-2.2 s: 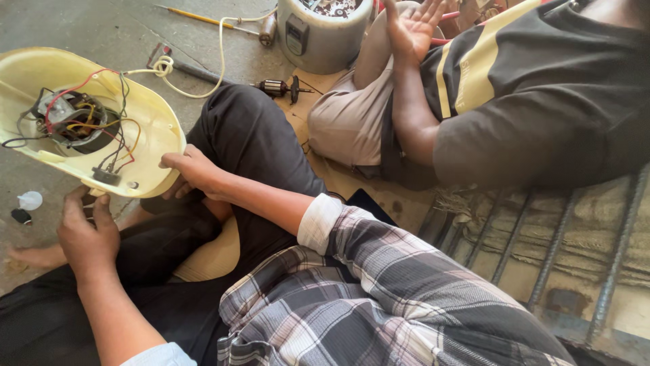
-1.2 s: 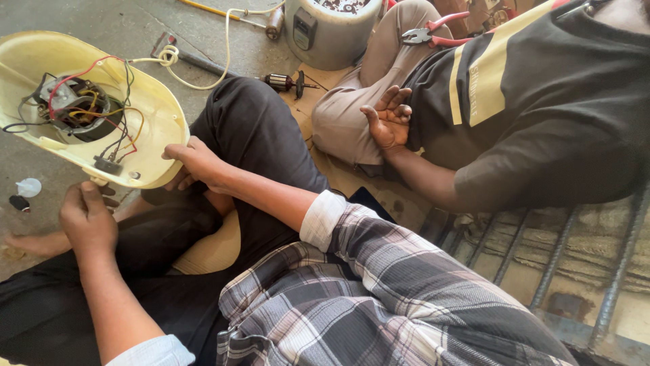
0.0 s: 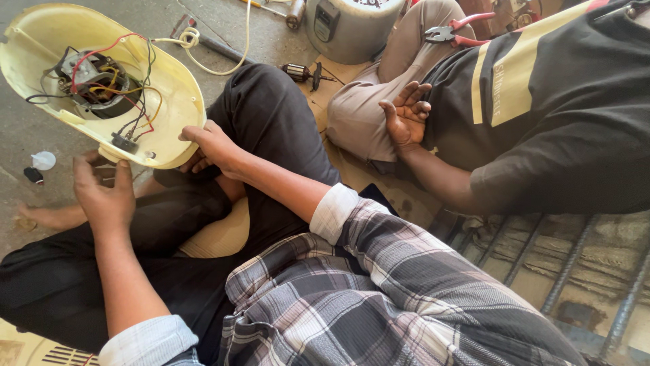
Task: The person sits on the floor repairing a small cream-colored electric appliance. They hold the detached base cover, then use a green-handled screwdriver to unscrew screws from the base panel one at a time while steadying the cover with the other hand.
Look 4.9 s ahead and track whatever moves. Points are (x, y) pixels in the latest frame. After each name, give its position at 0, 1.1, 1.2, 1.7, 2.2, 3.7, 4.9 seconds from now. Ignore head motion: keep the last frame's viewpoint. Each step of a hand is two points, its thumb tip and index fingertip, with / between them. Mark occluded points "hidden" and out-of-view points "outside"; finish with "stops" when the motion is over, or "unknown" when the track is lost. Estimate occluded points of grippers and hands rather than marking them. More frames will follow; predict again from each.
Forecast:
left hand: (124, 163)/(105, 157) (95, 143)/(120, 145) (95, 144)/(123, 148) (95, 140)/(115, 152) (118, 166)/(104, 154) (106, 152)/(125, 165) (105, 147)/(129, 154)

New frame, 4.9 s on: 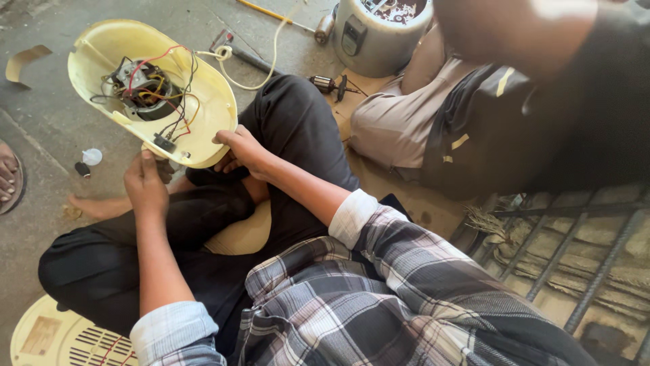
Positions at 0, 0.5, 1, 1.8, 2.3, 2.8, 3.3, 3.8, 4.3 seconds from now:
cream appliance housing with motor and cord: (152, 94) (149, 90) (139, 91) (128, 91) (129, 90) (135, 87) (134, 83) (36, 107) (36, 107)
cream vented oval base cover: (76, 341) (76, 341) (76, 341) (76, 341) (76, 341) (76, 341) (76, 341) (81, 318) (55, 328)
left hand: (145, 147)/(165, 155) (147, 147)/(159, 149) (138, 140)/(156, 148) (70, 83)/(104, 96) (67, 81)/(105, 104) (86, 98)/(119, 115) outside (52, 352)/(67, 354) (15, 350)/(39, 347)
right hand: (213, 136)/(207, 143) (246, 159)/(248, 164) (199, 120)/(198, 134) (152, 54)/(158, 83) (155, 57)/(164, 82) (162, 70)/(177, 84) (220, 107)/(220, 129) (202, 174)/(206, 181) (199, 173)/(202, 179)

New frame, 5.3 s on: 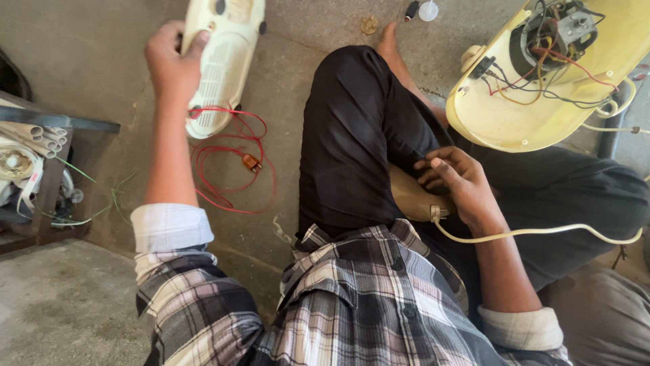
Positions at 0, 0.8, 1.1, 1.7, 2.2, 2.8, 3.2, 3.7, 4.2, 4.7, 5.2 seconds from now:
cream vented oval base cover: (223, 56) (245, 106) (196, 85) (175, 79) (192, 116) (174, 121) (164, 101) (227, 0) (499, 61) (465, 107) (493, 112)
left hand: (206, 34)/(194, 31) (279, 137)/(283, 127) (220, 113)/(217, 103) (187, 106)/(179, 97) (219, 137)/(221, 127) (213, 145)/(214, 137) (205, 136)/(209, 126) (239, 64)/(235, 59) (454, 46)/outside (492, 32)/(484, 17) (550, 0)/outside
right hand: (434, 161)/(427, 159) (435, 162)/(429, 159) (438, 161)/(432, 159) (442, 160)/(437, 157) (439, 167)/(436, 163) (500, 230)/(492, 209) (482, 195)/(474, 175) (465, 157)/(462, 136) (629, 119)/(606, 94) (509, 83)/(521, 44) (543, 42)/(515, 17)

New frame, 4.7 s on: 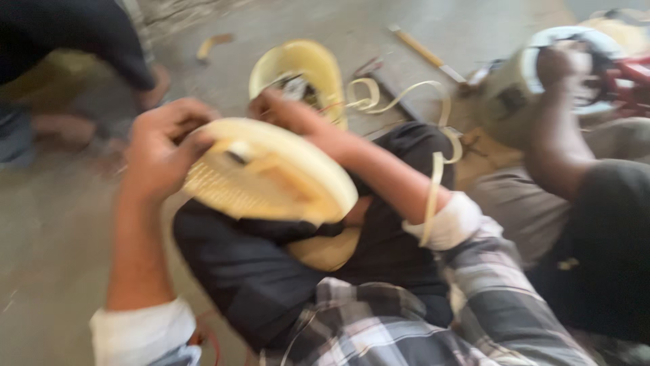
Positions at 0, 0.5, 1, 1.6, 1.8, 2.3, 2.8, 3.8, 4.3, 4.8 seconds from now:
cream vented oval base cover: (269, 171) (273, 166) (293, 99) (282, 112) (283, 113) (283, 113) (283, 113) (283, 113) (289, 113) (280, 111)
left hand: (214, 137)/(215, 127) (200, 114)/(210, 99) (239, 121)/(232, 91) (253, 167)/(239, 147) (274, 185)/(259, 155) (270, 209)/(267, 202) (259, 204)/(273, 193) (222, 191)/(222, 186) (268, 169)/(261, 152) (266, 164)/(257, 149)
right hand: (261, 146)/(251, 120) (243, 119)/(225, 116) (264, 126)/(272, 115) (269, 152)/(268, 132) (272, 196)/(253, 174) (269, 206)/(234, 174) (254, 247)/(235, 188) (310, 150)/(302, 123) (269, 156)/(263, 141) (268, 153)/(267, 131)

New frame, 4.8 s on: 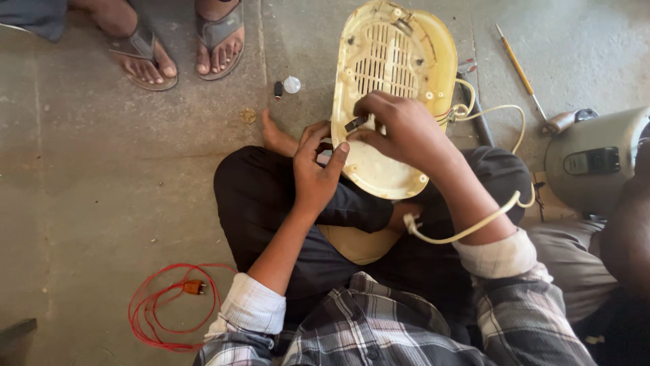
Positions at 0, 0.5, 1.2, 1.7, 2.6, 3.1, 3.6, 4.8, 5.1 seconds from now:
cream vented oval base cover: (384, 97) (393, 91) (473, 115) (467, 118) (449, 130) (446, 134) (443, 137) stops
left hand: (345, 145)/(338, 124) (379, 149)/(366, 112) (427, 187)/(441, 145) (423, 184)/(438, 139) (429, 201)/(440, 163) (435, 204)/(444, 164) (433, 210)/(445, 168) (436, 214)/(450, 176) (436, 210)/(452, 175)
right hand: (357, 137)/(363, 113) (398, 127)/(399, 135) (436, 175)/(440, 160) (439, 171)/(420, 163) (443, 184)/(438, 171) (447, 175)/(429, 172) (445, 181)/(427, 176) (453, 176)/(431, 169) (455, 176)/(432, 176)

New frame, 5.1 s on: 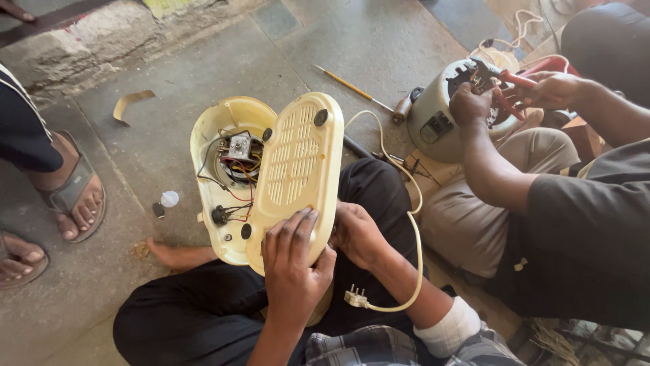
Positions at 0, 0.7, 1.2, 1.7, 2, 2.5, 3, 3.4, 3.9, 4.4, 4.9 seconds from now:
right hand: (333, 201)/(317, 211) (329, 206)/(312, 209) (325, 216)/(313, 212) (330, 207)/(312, 212) (328, 216)/(320, 206) (336, 220)/(317, 210) (324, 205)/(309, 212) (323, 213)/(310, 215) (329, 219)/(315, 208) (329, 220)/(316, 211) (336, 216)/(317, 219)

